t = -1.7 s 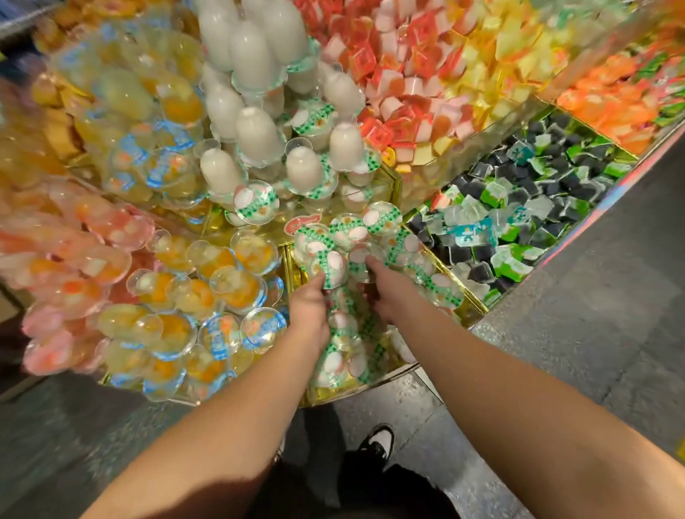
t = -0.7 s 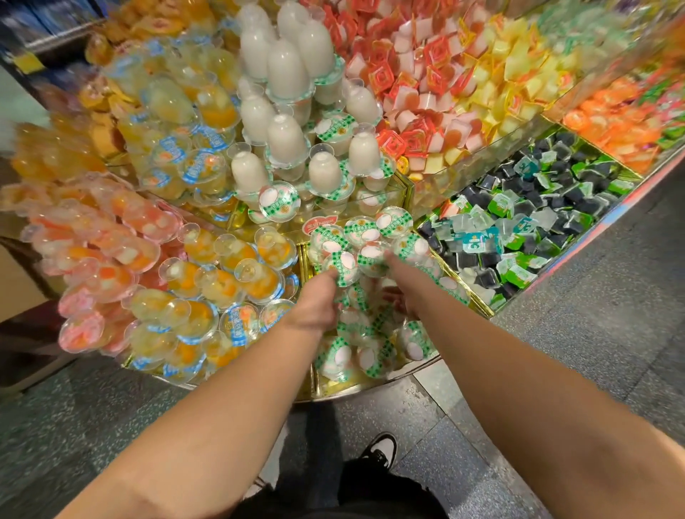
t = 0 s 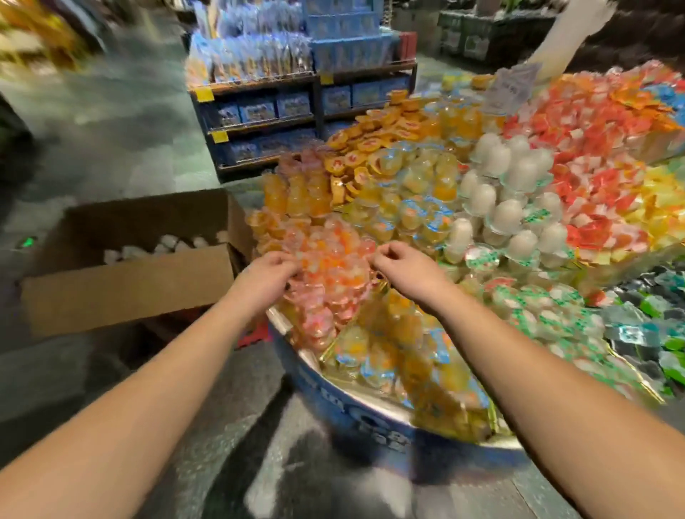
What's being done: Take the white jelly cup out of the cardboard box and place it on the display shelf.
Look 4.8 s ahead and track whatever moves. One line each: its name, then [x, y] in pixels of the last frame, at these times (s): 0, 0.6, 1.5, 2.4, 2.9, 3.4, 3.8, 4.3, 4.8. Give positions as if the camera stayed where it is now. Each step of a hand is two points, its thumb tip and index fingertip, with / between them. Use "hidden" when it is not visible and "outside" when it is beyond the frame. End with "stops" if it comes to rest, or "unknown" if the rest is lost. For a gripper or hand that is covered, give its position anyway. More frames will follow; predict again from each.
white jelly cup: hidden [170, 257] [170, 257] [173, 257] [152, 236] [189, 227] [277, 286] [481, 380] [598, 361]
white jelly cup: hidden [198, 250] [198, 250] [200, 256] [185, 244] [217, 243] [307, 330] [518, 446] [649, 406]
left hand: [304, 263]/[306, 268] [132, 274]/[132, 282] [131, 234]/[133, 239] [177, 257]/[174, 257] [146, 238]/[151, 240] [184, 234]/[189, 232] [265, 286]/[287, 287] [463, 374]/[479, 369] [587, 360]/[583, 345]
right hand: [367, 256]/[374, 267] [190, 274]/[199, 277] [181, 237]/[189, 239] [196, 258]/[201, 251] [183, 238]/[189, 242] [214, 241]/[216, 242] [293, 319]/[312, 325] [503, 432]/[516, 439] [641, 397]/[638, 404]

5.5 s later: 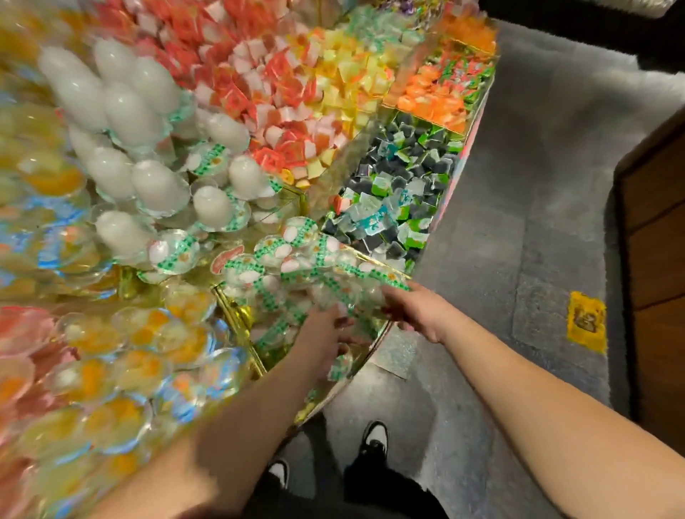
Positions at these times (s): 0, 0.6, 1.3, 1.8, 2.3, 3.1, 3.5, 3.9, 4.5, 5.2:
white jelly cup: [332, 296] [332, 284] [334, 281] [331, 286] stops
white jelly cup: [387, 287] [359, 257] [357, 256] [343, 265] stops
left hand: [338, 310]/[341, 312] [331, 292]/[326, 291] [334, 285]/[333, 292] [290, 307]/[290, 311] outside outside outside outside outside outside
right hand: [382, 287]/[389, 288] [353, 256]/[361, 264] [355, 258]/[371, 254] [339, 241]/[351, 234] outside outside outside outside outside outside

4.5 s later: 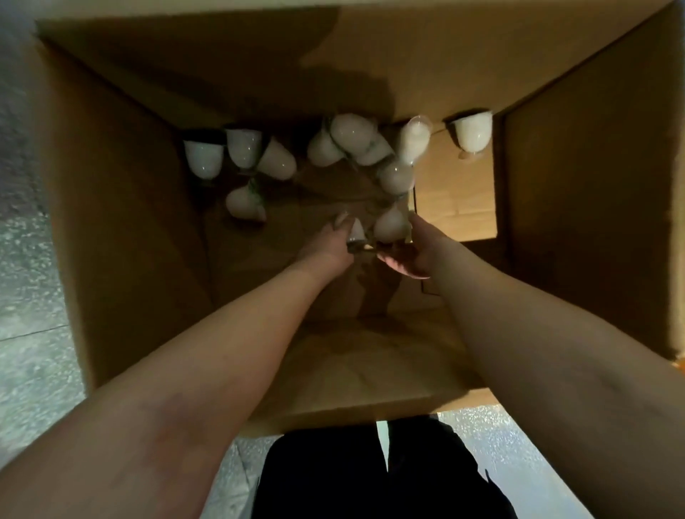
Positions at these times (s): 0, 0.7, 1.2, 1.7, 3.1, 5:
white jelly cup: [355, 232] [385, 253] outside outside outside outside
white jelly cup: [392, 224] [477, 247] outside outside outside outside
left hand: [352, 252]/[350, 211] [387, 250]/[374, 237] outside outside outside outside
right hand: [393, 206]/[379, 234] [478, 246]/[472, 245] outside outside outside outside

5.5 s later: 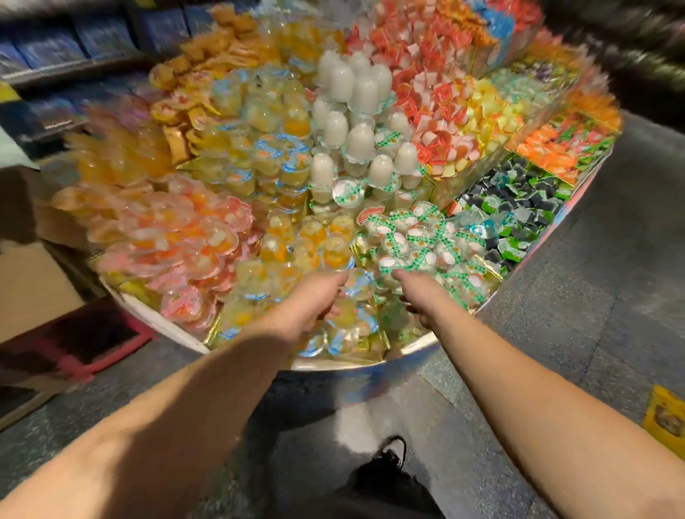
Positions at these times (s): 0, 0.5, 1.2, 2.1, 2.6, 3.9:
white jelly cup: hidden hidden [7, 269] [7, 269] [3, 269] [5, 371]
left hand: [348, 272]/[346, 286] outside outside outside outside outside
right hand: [389, 270]/[396, 278] [24, 314]/[48, 315] outside outside outside/[15, 260] outside/[36, 351]

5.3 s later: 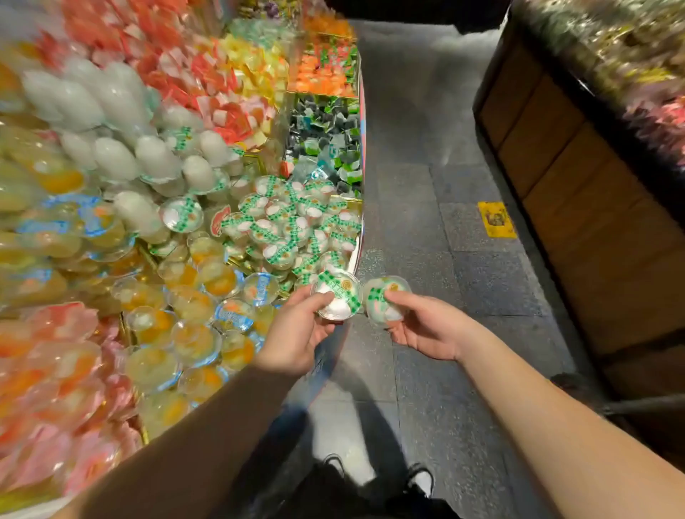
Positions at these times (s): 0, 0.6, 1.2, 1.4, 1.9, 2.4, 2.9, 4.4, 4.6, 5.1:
white jelly cup: [336, 294] [318, 251] [312, 251] [312, 251] [312, 249] [312, 249] [316, 244] hidden hidden hidden
white jelly cup: [386, 300] [360, 224] [323, 229] [323, 229] [323, 229] [322, 229] [327, 225] hidden hidden hidden
left hand: [332, 296]/[330, 289] [323, 257]/[329, 256] [309, 253]/[310, 255] [308, 254]/[308, 255] [308, 246]/[307, 255] [308, 245]/[307, 256] [309, 253]/[317, 256] unknown
right hand: [382, 299]/[373, 305] [354, 224]/[355, 234] [316, 221]/[324, 238] [315, 220]/[325, 240] [315, 226]/[328, 241] [315, 225]/[327, 241] [328, 214]/[342, 231] outside outside outside

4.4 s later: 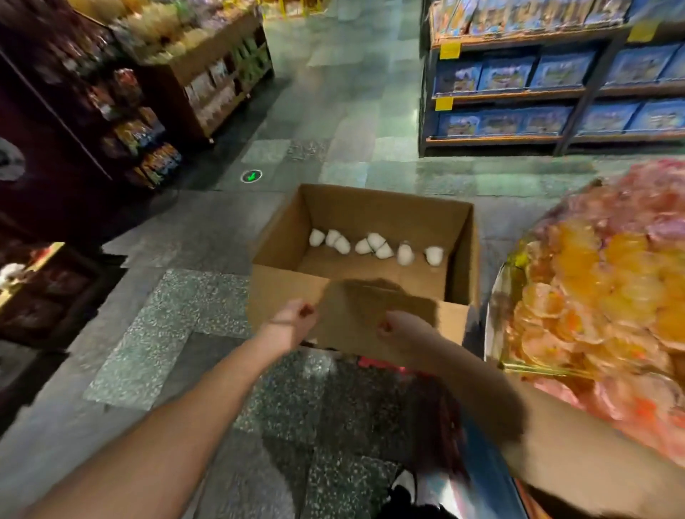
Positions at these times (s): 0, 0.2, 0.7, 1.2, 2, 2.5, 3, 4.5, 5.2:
white jelly cup: [406, 254] [406, 254] [406, 254] [406, 254] [400, 262] [389, 261] [467, 350] hidden outside
white jelly cup: [433, 256] [433, 256] [433, 256] [433, 256] [420, 276] [416, 264] [499, 421] hidden hidden
left hand: [314, 310]/[312, 314] [317, 275]/[315, 278] [325, 242]/[326, 245] [395, 243]/[396, 237] [398, 262]/[401, 254] [390, 244]/[393, 239] [471, 333]/[482, 318] unknown
right hand: [379, 330]/[385, 337] [388, 291]/[389, 296] [404, 260]/[408, 265] [419, 261]/[441, 268] [405, 282]/[417, 292] [418, 268]/[433, 273] [501, 445]/[528, 452] unknown

